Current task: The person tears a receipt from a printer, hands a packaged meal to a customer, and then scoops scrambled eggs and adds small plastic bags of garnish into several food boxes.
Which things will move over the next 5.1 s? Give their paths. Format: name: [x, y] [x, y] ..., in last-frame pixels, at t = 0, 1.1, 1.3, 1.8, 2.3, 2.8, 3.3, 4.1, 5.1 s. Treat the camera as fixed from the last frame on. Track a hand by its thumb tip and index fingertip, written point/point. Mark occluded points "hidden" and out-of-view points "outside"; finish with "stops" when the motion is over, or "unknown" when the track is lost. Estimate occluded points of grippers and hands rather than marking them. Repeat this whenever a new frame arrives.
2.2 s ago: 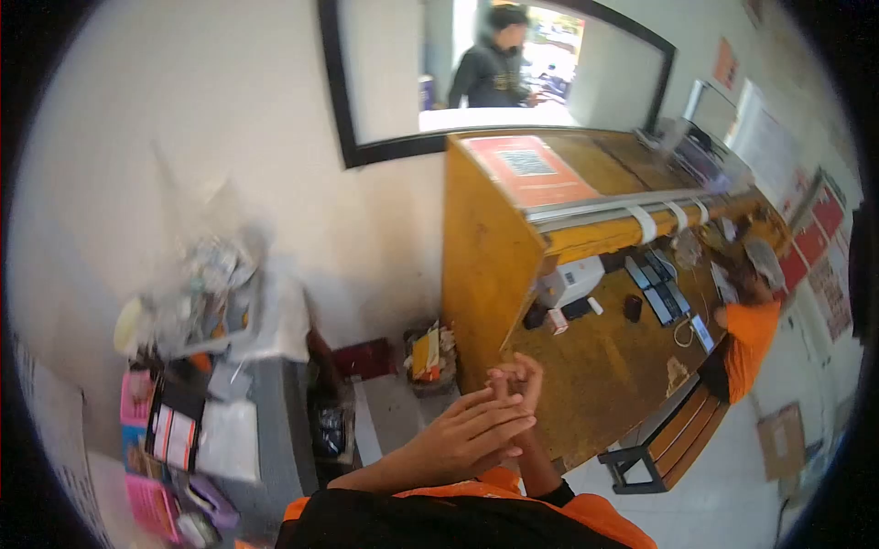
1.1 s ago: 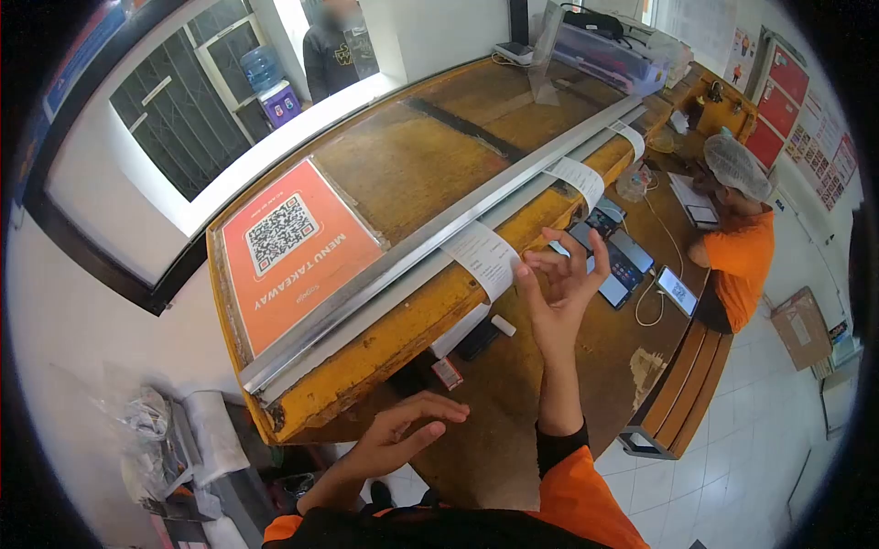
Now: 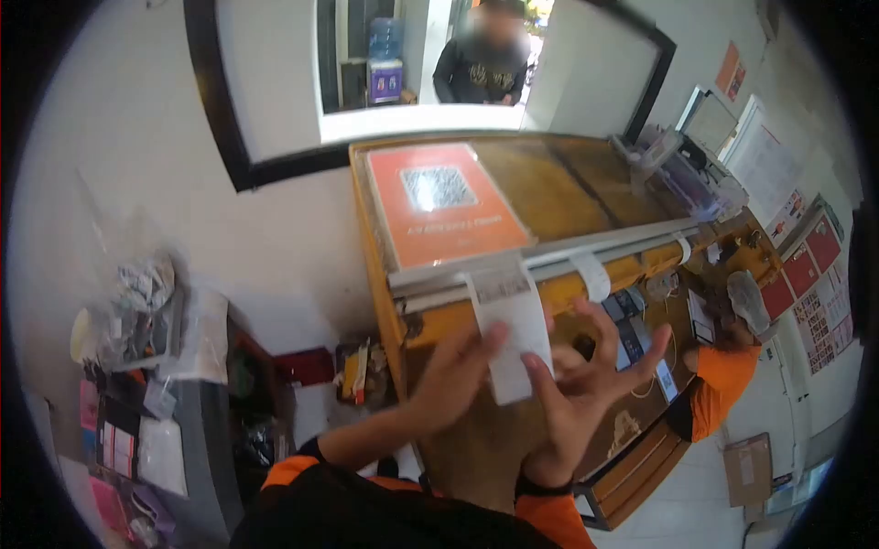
white paper receipt: [510, 327] [365, 363] [481, 345] [549, 289] [550, 278] [568, 296] stops
left hand: [498, 327]/[517, 310] [325, 371]/[343, 342] [394, 397]/[415, 364] [415, 484]/[427, 461] [364, 471]/[375, 461] [367, 477]/[376, 468] [382, 472]/[386, 467] [258, 448]/[269, 432] unknown
right hand: [536, 362]/[661, 322] [372, 376]/[479, 310] [499, 316]/[604, 276] [564, 264]/[620, 221] [562, 264]/[607, 222] [593, 363]/[622, 371] [479, 112]/[509, 116] [377, 89]/[428, 33] unknown

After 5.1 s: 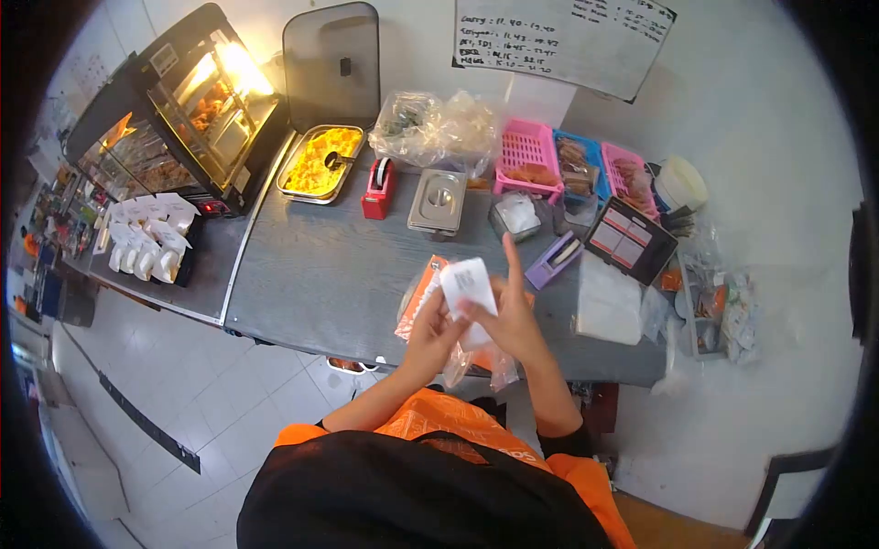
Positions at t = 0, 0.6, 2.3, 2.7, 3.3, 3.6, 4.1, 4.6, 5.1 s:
long receipt with QR code: [468, 294] [470, 274] [696, 505] hidden hidden hidden hidden hidden hidden
orange meal boxes in a clear plastic bag: [446, 323] [460, 327] [695, 514] hidden hidden hidden hidden hidden hidden
left hand: [470, 313]/[459, 276] [421, 279]/[420, 279] [633, 534]/[642, 525] unknown
right hand: [463, 302]/[505, 242] [491, 288]/[496, 258] unknown

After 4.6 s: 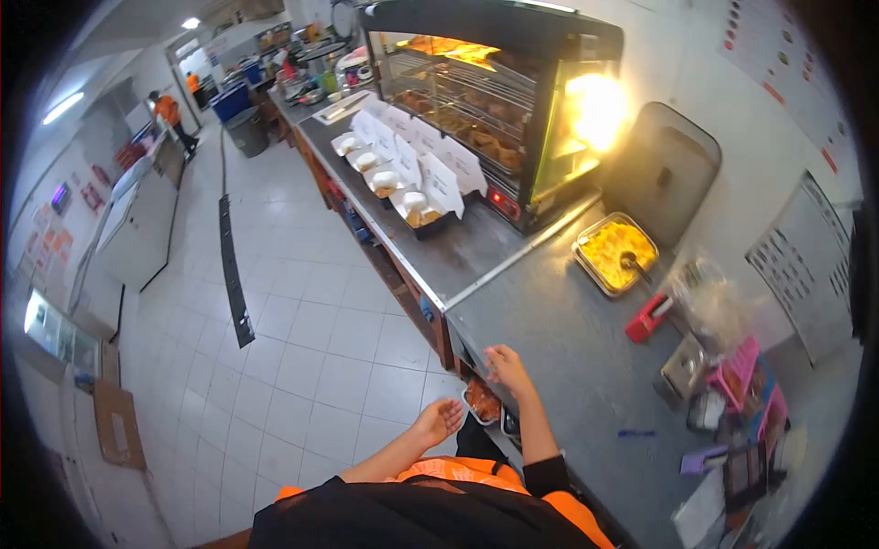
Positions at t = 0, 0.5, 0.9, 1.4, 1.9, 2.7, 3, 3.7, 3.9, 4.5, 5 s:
white food box with rice and chicken: [420, 209] [420, 209] [420, 212] [517, 302] [569, 286] stops
white food box with rice and chicken: hidden [450, 172] [450, 172] [450, 172] [445, 187] [539, 268] stops
white food box with rice and fried chicken: [386, 180] [386, 180] [386, 180] [386, 180] [386, 180] [386, 180] [386, 180] [388, 183] [386, 182] [389, 181] [423, 209]
long order slip with black header: hidden hidden hidden [372, 8] [406, 83] [411, 105] [386, 100] [324, 60] [326, 67] [386, 11] [386, 16]
left hand: [448, 399]/[454, 401] [371, 321]/[376, 320] [353, 85]/[355, 84] [370, 3]/[370, 5] [392, 93]/[403, 81] [392, 122]/[413, 100] [368, 118]/[388, 95] [319, 65]/[318, 59] [321, 70]/[321, 65] [379, 14]/[386, 5] [385, 9]/[386, 4]
right hand: [490, 349]/[486, 354] [433, 220]/[426, 242] [433, 227]/[432, 238] [537, 322]/[542, 331] [454, 187]/[457, 204] [558, 259]/[558, 274] [458, 207]/[460, 209] [398, 193]/[397, 205] [396, 197]/[400, 205] [394, 198]/[396, 208] [439, 223]/[442, 234]

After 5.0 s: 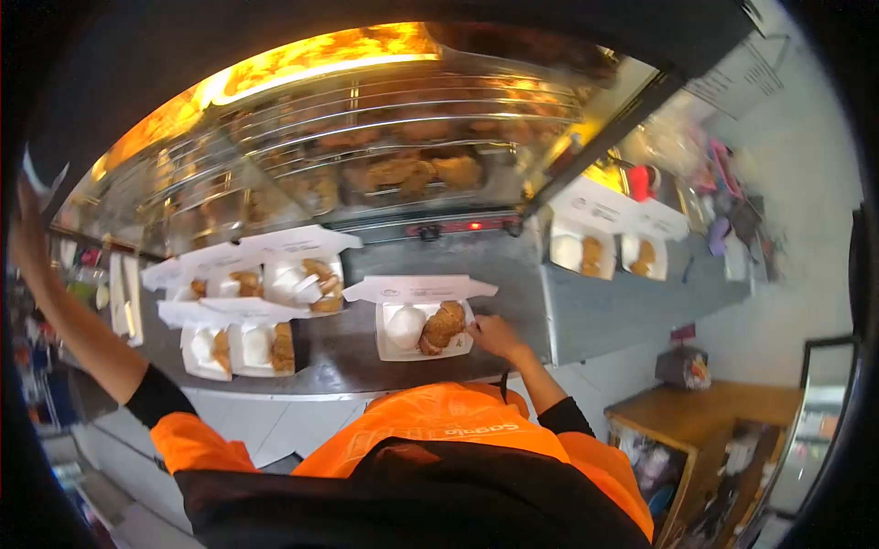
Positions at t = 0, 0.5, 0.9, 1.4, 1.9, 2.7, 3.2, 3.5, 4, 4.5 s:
white food box with rice and fried chicken: [424, 328] [580, 311] [613, 304] stops
white food box with rice and chicken pieces: [305, 281] [305, 281] [305, 281] [305, 281] [311, 287] [517, 271] [523, 263] stops
white food box with rice and sliced cutlet: [264, 346] [264, 346] [264, 346] [264, 346] [264, 346] [264, 346] [264, 346] [270, 345] [442, 324] [497, 320]
short creased order slip: [308, 287] [308, 287] [308, 287] [289, 310] [264, 412] [391, 377] [323, 455] [297, 513] [328, 363] [439, 306]
right hand: [470, 325]/[477, 325] [616, 321]/[611, 332] [477, 273]/[478, 272] [299, 329]/[295, 323] [329, 285]/[343, 283] [565, 267]/[564, 276] [337, 354]/[347, 357] [289, 343]/[307, 343] [487, 318]/[490, 314] [654, 312]/[653, 318]

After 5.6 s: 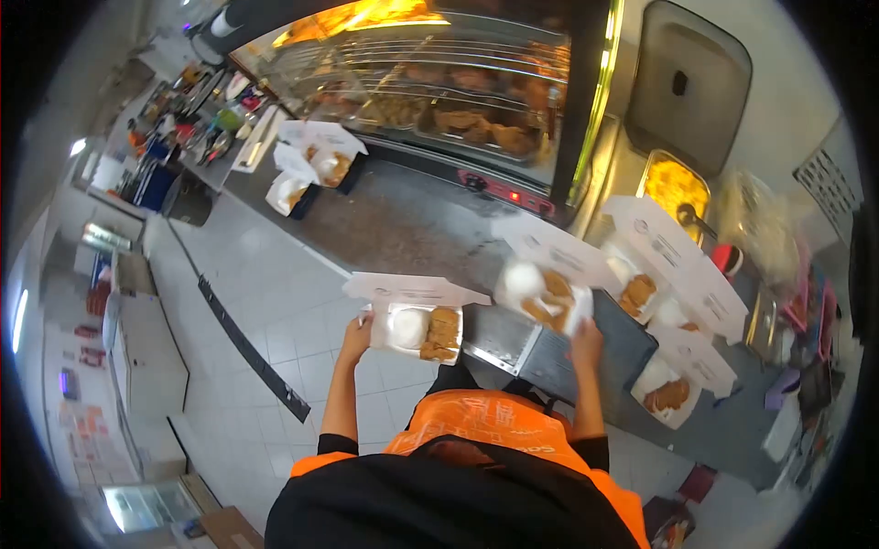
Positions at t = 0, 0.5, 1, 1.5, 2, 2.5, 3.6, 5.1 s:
white food box with rice and chicken pieces: [541, 295] [616, 356] [625, 361] [644, 367] stops
white food box with rice and sliced cutlet: [419, 331] [520, 273] [567, 269] [586, 280] [608, 270] stops
white food box with rice and chicken pieces: [331, 165] [331, 165] [331, 165] [331, 165] [331, 165] [331, 165] [490, 259] hidden
white food box with rice and sliced cutlet: [290, 194] [290, 194] [290, 194] [290, 194] [290, 194] [290, 194] [344, 205] hidden
short creased order slip: [365, 317] [472, 245] [530, 240] [546, 250] [463, 258] [284, 277] hidden [264, 196]
left hand: [369, 313]/[374, 318] [481, 244]/[475, 248] [537, 237]/[530, 237] [552, 246]/[546, 248] [477, 260]/[481, 261] [281, 268]/[293, 263] [316, 212]/[318, 219] [240, 187]/[273, 152]
right hand: [581, 323]/[579, 324] [651, 381]/[652, 386] [662, 388]/[657, 396] [680, 392]/[669, 404] [587, 322]/[588, 323] [335, 200]/[342, 215] [529, 290]/[536, 291] [378, 148]/[385, 163]

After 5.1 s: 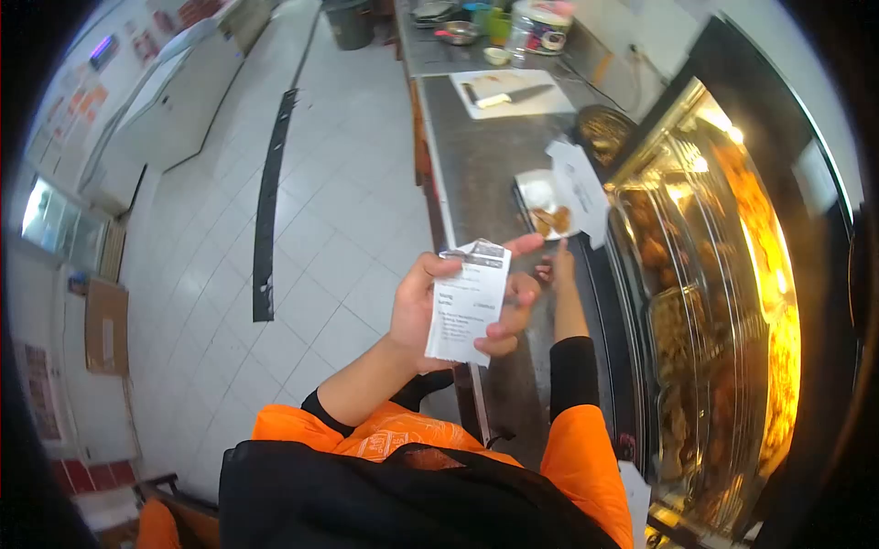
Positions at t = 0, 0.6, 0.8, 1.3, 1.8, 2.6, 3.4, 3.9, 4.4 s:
white food box with rice and chicken pieces: [545, 206] [539, 264] [534, 358] [474, 450] [489, 442] stops
short creased order slip: [467, 303] [496, 296] [496, 290] [502, 293] outside [604, 521] [608, 520] [628, 533] hidden
black serving spoon: [643, 530] [643, 530] [643, 530] [643, 530] [643, 530] [634, 509] [625, 509] [639, 529] outside
left hand: [454, 255]/[534, 239] [490, 236]/[570, 250] [506, 226]/[590, 271] [557, 247]/[596, 362] outside [624, 506]/[628, 509] [623, 509]/[627, 511] [628, 539]/[632, 532] outside
right hand: [564, 238]/[552, 249] [548, 312]/[542, 312] [529, 391]/[531, 397] [473, 480]/[476, 480] outside [629, 526]/[643, 517] [623, 522]/[625, 518] [642, 541]/[638, 539] outside

